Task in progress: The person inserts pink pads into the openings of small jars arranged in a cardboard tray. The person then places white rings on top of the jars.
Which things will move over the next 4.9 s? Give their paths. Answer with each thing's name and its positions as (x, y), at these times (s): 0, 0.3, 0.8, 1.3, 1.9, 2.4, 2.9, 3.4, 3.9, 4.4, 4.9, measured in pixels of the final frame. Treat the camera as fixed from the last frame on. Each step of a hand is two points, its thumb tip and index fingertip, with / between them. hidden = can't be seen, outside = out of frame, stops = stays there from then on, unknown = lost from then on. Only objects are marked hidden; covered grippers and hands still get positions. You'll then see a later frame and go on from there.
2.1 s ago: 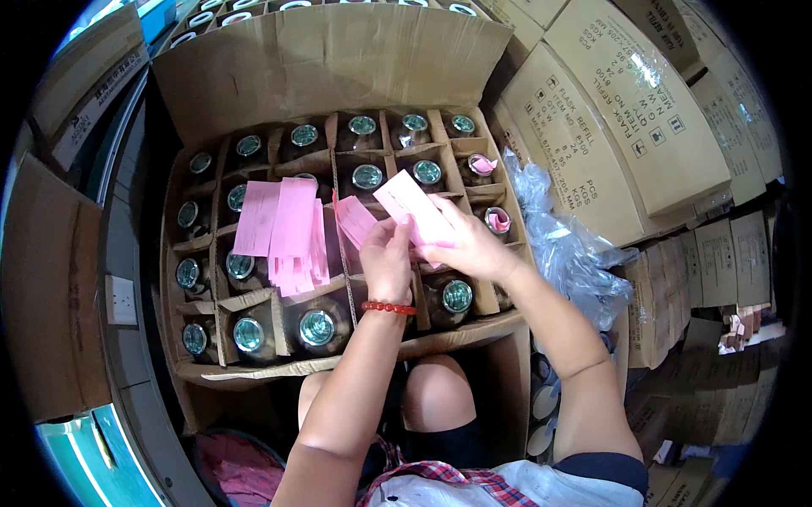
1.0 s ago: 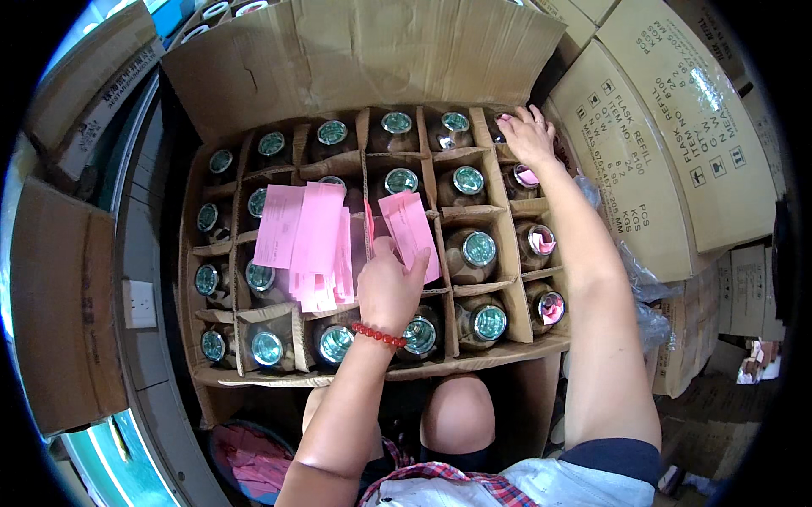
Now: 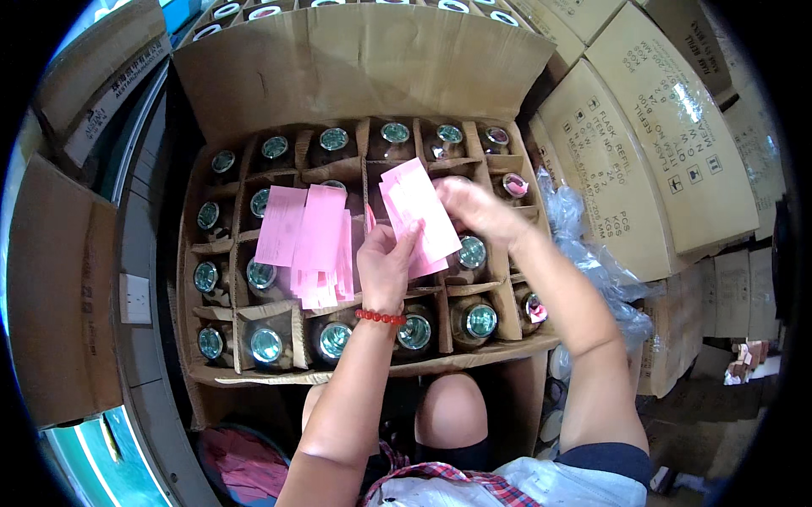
pink paper slip: (424, 208) (444, 185) (454, 130) (454, 126) hidden hidden hidden hidden hidden hidden hidden
pink paper slip: (409, 231) (420, 225) (446, 239) (437, 236) (432, 230) (448, 213) (453, 184) (455, 182) hidden hidden hidden
pink paper slip: hidden hidden hidden hidden hidden hidden hidden hidden hidden (423, 227) (482, 235)
left hand: (410, 225)/(411, 237) (411, 221)/(417, 230) (438, 232)/(432, 226) (422, 226)/(429, 225) (413, 221)/(422, 220) (405, 221)/(400, 215) (322, 242)/(306, 228) (294, 221)/(288, 216) (337, 217)/(344, 218) (389, 234)/(395, 243) (359, 224)/(371, 224)
right hand: (440, 191)/(426, 196) (454, 194)/(452, 201) (465, 127)/(467, 122) (463, 126)/(463, 109) (431, 142)/(445, 122) (451, 213)/(444, 214) (459, 182)/(459, 178) (452, 192)/(464, 198) (444, 197)/(465, 198) (421, 226)/(416, 227) (493, 236)/(496, 227)

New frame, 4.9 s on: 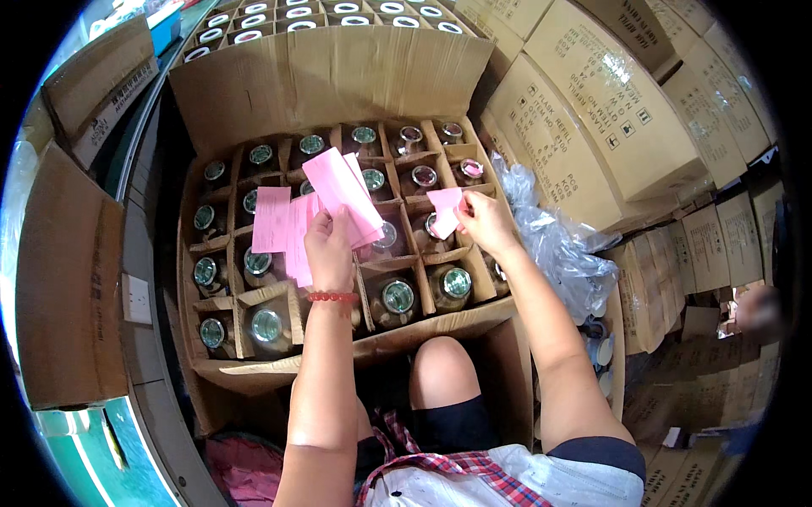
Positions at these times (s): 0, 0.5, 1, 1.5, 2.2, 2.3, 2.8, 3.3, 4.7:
pink paper slip: (444, 210) (433, 221) (435, 229) stops
pink paper slip: hidden hidden (397, 195) (445, 244) (466, 279) (458, 287) stops
pink paper slip: hidden hidden hidden hidden hidden hidden (348, 187) (424, 243) (393, 296)
pink paper slip: hidden hidden hidden hidden hidden hidden (323, 194) (394, 235) (331, 200)
left hand: (339, 204)/(349, 205) (336, 203)/(341, 203) (368, 213)/(376, 216) (394, 228)/(397, 234) (376, 215)/(378, 214) (370, 213)/(370, 213) (329, 208)/(336, 210) (383, 245)/(383, 245) (321, 212)/(325, 215)
right hand: (455, 211)/(456, 203) (442, 243)/(441, 216) (429, 233)/(440, 222) (455, 230)/(449, 228) (480, 280)/(477, 270) (468, 286)/(464, 278) (443, 306)/(459, 284) (434, 249)/(428, 251) (405, 313)/(404, 304)

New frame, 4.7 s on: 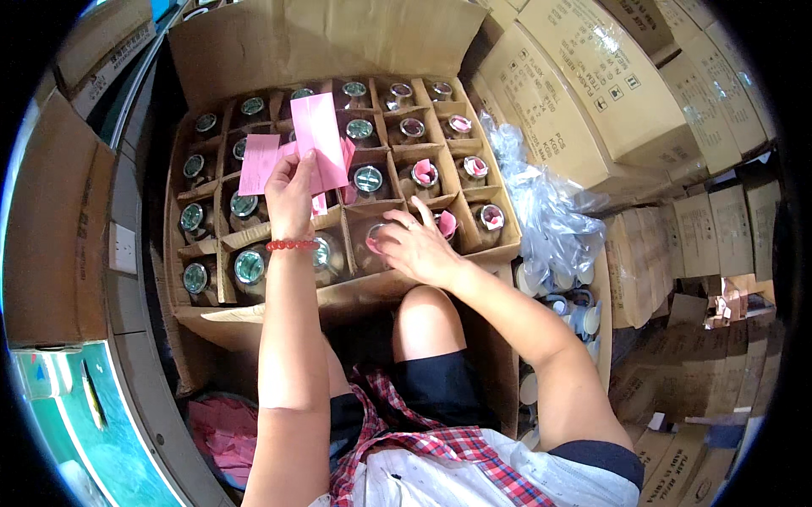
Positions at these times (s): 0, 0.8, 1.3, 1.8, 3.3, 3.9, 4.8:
stack of pink paper slips: (315, 196) (315, 196) (291, 173) (276, 187) (276, 187) (295, 177) (302, 188)
pink paper slip: (318, 142) (331, 143) (399, 147) (362, 189) (372, 184) stops
pink paper slip: hidden hidden hidden (313, 147) (349, 147) (357, 133) hidden
pink paper slip: hidden hidden hidden hidden (331, 184) (300, 157) (306, 150)
left hand: (308, 152)/(312, 156) (321, 152)/(327, 154) (356, 157)/(338, 149) (302, 145)/(298, 147) (333, 144)/(327, 143) (270, 143)/(275, 139) (275, 144)/(280, 144)
right hand: (389, 259)/(387, 249) (380, 277)/(379, 233) (402, 156)/(398, 150) (373, 198)/(372, 188) (364, 131)/(356, 143) (364, 127)/(368, 130) (311, 148)/(303, 124)

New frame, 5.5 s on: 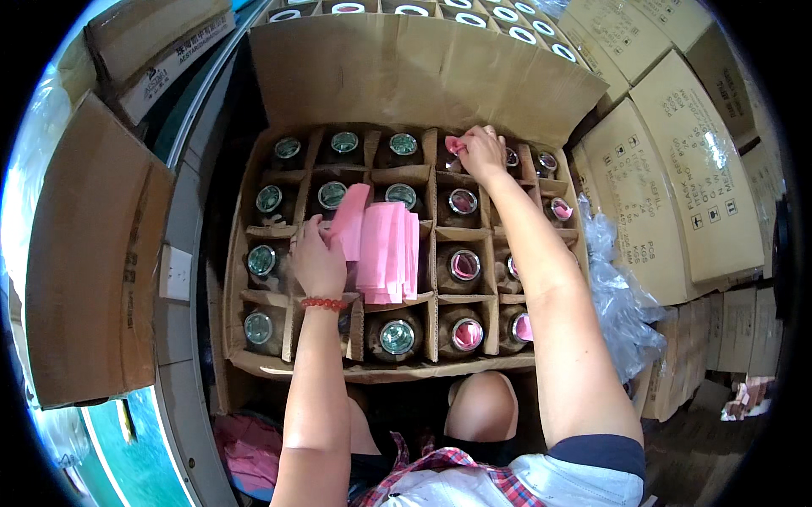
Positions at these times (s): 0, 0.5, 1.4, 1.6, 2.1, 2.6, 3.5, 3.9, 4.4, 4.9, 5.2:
stack of pink paper slips: (390, 251) (390, 251) (395, 248) (395, 242) (381, 233) (323, 209) (330, 208) (299, 209) (290, 210) (306, 210) (308, 212)
pink paper slip: (349, 222) (345, 201) (400, 134) (394, 147) (396, 136) (404, 146) (399, 151) (399, 151) (399, 151) (399, 151) hidden
pink paper slip: hidden hidden hidden hidden hidden hidden (353, 200) (392, 163) (397, 196) stops
pink paper slip: hidden hidden hidden hidden hidden hidden hidden (329, 186) (318, 189) (341, 190) (382, 182)
left hand: (337, 235)/(320, 218) (339, 213)/(346, 213) (404, 262)/(361, 231) (416, 269)/(372, 231) (373, 251)/(360, 226) (301, 224)/(313, 209) (332, 206)/(332, 198) (295, 213)/(292, 205) (289, 214)/(286, 206) (306, 210)/(304, 201) (309, 211)/(306, 200)
right hand: (461, 147)/(459, 149) (448, 160)/(466, 150) (411, 132)/(409, 124) (405, 149)/(403, 139) (398, 153)/(403, 145) (392, 164)/(412, 153) (363, 189)/(368, 199) (406, 158)/(409, 152) (410, 212)/(403, 192) (394, 192)/(401, 188) (380, 183)/(376, 188)

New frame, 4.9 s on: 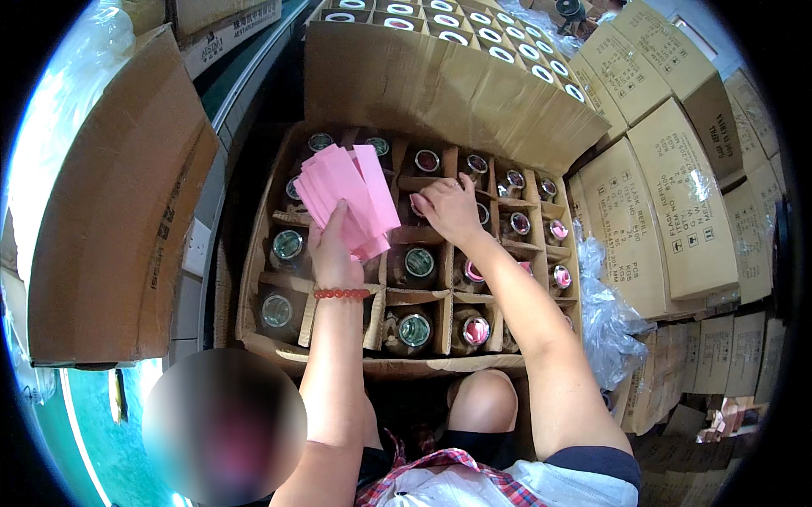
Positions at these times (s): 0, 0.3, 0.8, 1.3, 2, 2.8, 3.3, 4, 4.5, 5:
stack of pink paper slips: (345, 200) (348, 202) (325, 201) (317, 202) (339, 246) (378, 300) (377, 299) (345, 303) (320, 286) (296, 271)
pink paper slip: (377, 188) (415, 187) (414, 264) (408, 268) (414, 272) hidden hidden hidden (412, 267) (412, 267)
pink paper slip: hidden hidden hidden hidden hidden (397, 311) (386, 310) (412, 309) (413, 317) (410, 323)
left hand: (344, 201)/(338, 194) (347, 202)/(341, 193) (321, 200)/(315, 191) (311, 202)/(305, 192) (339, 250)/(334, 242) (377, 292)/(380, 283) (373, 289)/(374, 275) (344, 297)/(360, 276) (323, 283)/(327, 270) (273, 271)/(285, 257)
right hand: (419, 198)/(423, 195) (415, 186)/(408, 191) (431, 258)/(425, 248) (427, 277)/(424, 260) (402, 261)/(418, 247) (413, 285)/(407, 287) (412, 294)/(407, 301) (431, 291)/(436, 292) (428, 313)/(431, 299) (424, 323)/(416, 314)

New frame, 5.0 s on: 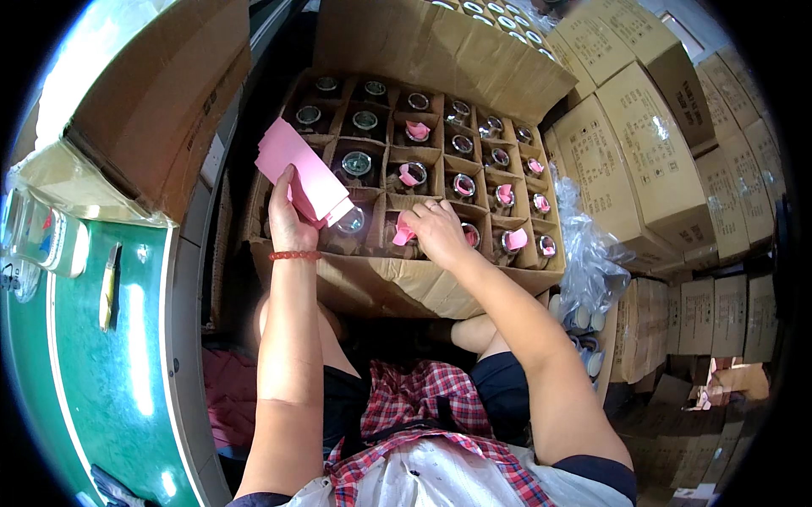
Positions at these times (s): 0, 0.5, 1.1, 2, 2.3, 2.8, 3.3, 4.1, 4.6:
stack of pink paper slips: (304, 172) (312, 182) (334, 191) (322, 199) (279, 187) (262, 189) (264, 187) (275, 185) (309, 187)
pink paper slip: hidden hidden hidden (336, 205) (370, 167) (343, 226) (348, 242) (347, 239) hidden
left hand: (285, 169)/(294, 163) (314, 170)/(307, 166) (336, 178)/(332, 173) (321, 188)/(322, 184) (273, 178)/(275, 176) (256, 179)/(253, 176) (254, 176)/(257, 173) (265, 174)/(269, 167) (307, 178)/(306, 174)
right hand: (417, 232)/(409, 223) (404, 249)/(419, 242) (359, 180)/(361, 190) (351, 186)/(350, 198) (372, 174)/(371, 178) (361, 224)/(352, 218) (364, 257)/(357, 239) (348, 241)/(357, 235) (350, 172)/(346, 177)

